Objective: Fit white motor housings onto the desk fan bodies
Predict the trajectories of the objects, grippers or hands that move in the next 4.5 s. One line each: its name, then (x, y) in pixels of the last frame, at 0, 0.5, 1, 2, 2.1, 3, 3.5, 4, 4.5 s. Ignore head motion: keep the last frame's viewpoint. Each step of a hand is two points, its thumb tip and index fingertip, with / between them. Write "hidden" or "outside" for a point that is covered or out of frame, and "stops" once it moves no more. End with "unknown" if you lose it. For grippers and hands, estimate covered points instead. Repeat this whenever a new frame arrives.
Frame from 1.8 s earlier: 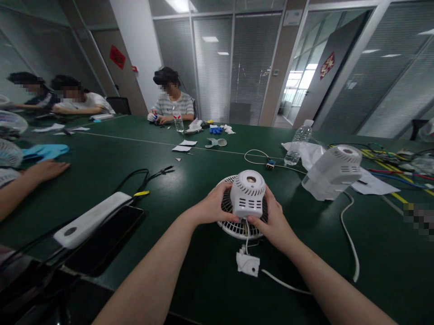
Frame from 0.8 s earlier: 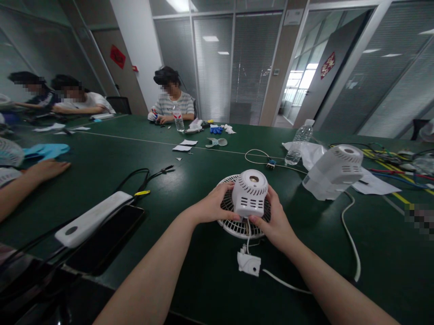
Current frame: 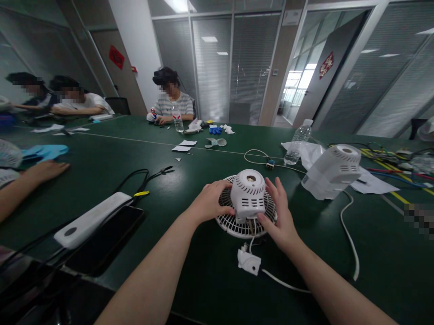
left hand: (234, 211)/(235, 188) (225, 190)/(231, 187) (233, 199)/(236, 182) (240, 205)/(237, 181) (239, 204)/(236, 180) (232, 197)/(234, 181) stops
right hand: (256, 211)/(275, 179) (249, 216)/(273, 179) (258, 210)/(264, 180) (260, 209)/(269, 178) (260, 208)/(270, 177) (257, 215)/(264, 183) (264, 201)/(266, 187) (266, 207)/(261, 205) (263, 213)/(259, 213)

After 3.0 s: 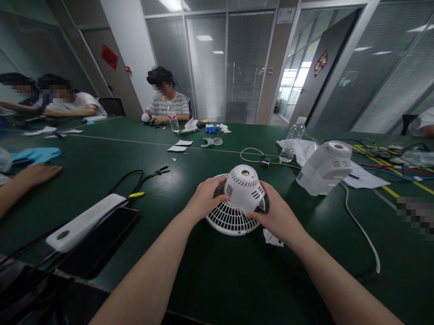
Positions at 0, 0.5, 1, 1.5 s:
left hand: (226, 195)/(228, 179) (225, 192)/(226, 192) (224, 193)/(229, 185) (224, 194)/(227, 185)
right hand: (251, 212)/(258, 180) (257, 198)/(260, 184) (260, 203)/(254, 202) (257, 210)/(253, 210)

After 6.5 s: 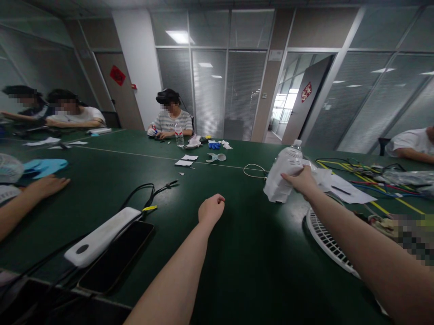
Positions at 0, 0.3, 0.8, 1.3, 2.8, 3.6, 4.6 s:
white desk fan body with round grille, motor and cord: (344, 244) (344, 244) (344, 244) (356, 243) (248, 224) stops
white vented motor housing: (282, 163) (260, 160) (252, 159) stops
stack of white motor housings: (275, 182) (254, 180) (249, 177) stops
left hand: (221, 201)/(225, 201) (222, 201)/(224, 200) (221, 201)/(225, 201) (222, 202)/(225, 201) (227, 196)/(226, 197) (229, 196)/(226, 197) (230, 197)/(227, 196)

